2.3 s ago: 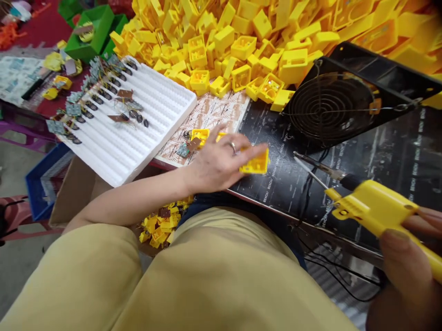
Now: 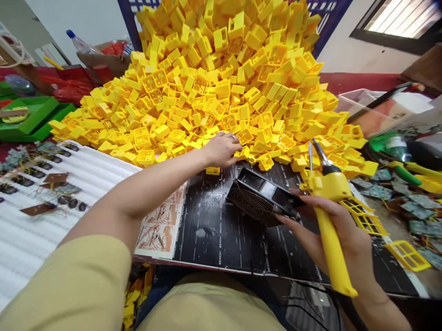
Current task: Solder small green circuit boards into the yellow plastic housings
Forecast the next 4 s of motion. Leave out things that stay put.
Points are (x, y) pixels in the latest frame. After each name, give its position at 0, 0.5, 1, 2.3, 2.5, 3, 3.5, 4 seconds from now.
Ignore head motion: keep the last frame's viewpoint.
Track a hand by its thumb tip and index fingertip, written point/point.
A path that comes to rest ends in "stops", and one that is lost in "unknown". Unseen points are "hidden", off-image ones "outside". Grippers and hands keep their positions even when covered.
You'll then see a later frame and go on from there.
yellow soldering gun: (328, 191) (333, 184) (287, 151) (216, 212) (216, 211) (227, 206) (223, 215) (235, 220)
black fume fan: (262, 197) (266, 193) (235, 171) (240, 169) stops
yellow plastic housing: hidden hidden hidden (184, 210) (184, 225) (193, 236) (193, 236) (207, 240)
yellow plastic housing: hidden hidden (199, 195) (197, 232) (198, 234) (217, 242) (214, 238) (222, 247)
left hand: (237, 158)/(237, 151) (214, 174)/(212, 162) (190, 229)/(205, 225) (182, 227)/(194, 210) (183, 235)/(194, 217) (171, 249)/(175, 216) (183, 250)/(171, 220) (205, 252)/(210, 225)
right hand: (280, 217)/(298, 195) (283, 212)/(302, 196) (245, 186)/(260, 161) (198, 244)/(198, 232) (204, 249)/(200, 232) (207, 256)/(207, 228) (218, 247)/(210, 231) (227, 256)/(220, 236)

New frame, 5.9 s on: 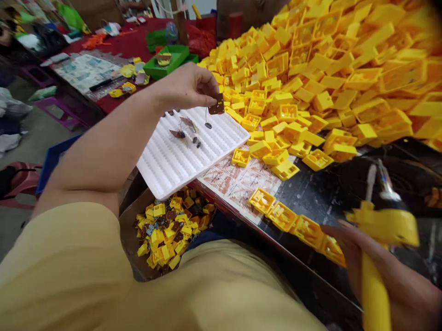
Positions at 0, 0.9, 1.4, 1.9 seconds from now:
yellow soldering gun: (383, 228) (384, 232) (356, 237) (333, 241)
yellow plastic housing: (334, 250) (346, 249) (354, 248) (354, 248)
left hand: (212, 103)/(214, 100) (249, 202)/(253, 195) (256, 195)/(252, 197) (260, 190)/(255, 191)
right hand: (334, 236)/(328, 222) (327, 242)/(341, 238) unknown

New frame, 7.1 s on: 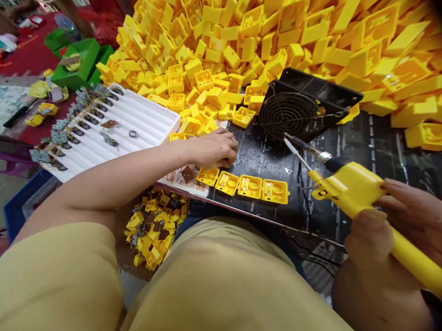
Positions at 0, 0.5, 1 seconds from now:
left hand: (227, 164)/(225, 166) (205, 151)/(202, 159) (219, 173)/(217, 177)

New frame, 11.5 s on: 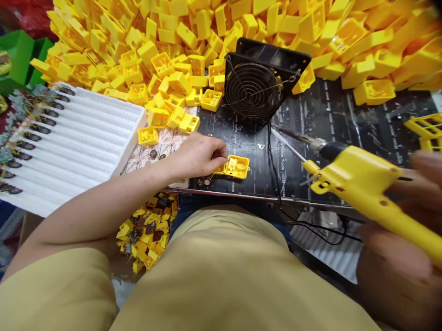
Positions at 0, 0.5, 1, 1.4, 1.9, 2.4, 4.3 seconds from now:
yellow soldering gun: hidden (286, 198) (291, 196) (280, 193) (301, 182) (286, 188) hidden
yellow plastic housing: (220, 168) hidden hidden hidden hidden hidden (144, 204)
yellow plastic housing: (237, 166) (237, 167) (238, 167) (239, 167) (238, 168) (237, 168) (166, 192)
left hand: (220, 159)/(220, 162) (222, 166)/(219, 170) (222, 166)/(219, 170) (223, 166)/(220, 169) (223, 165)/(220, 169) (225, 158)/(225, 161) (150, 209)/(160, 190)

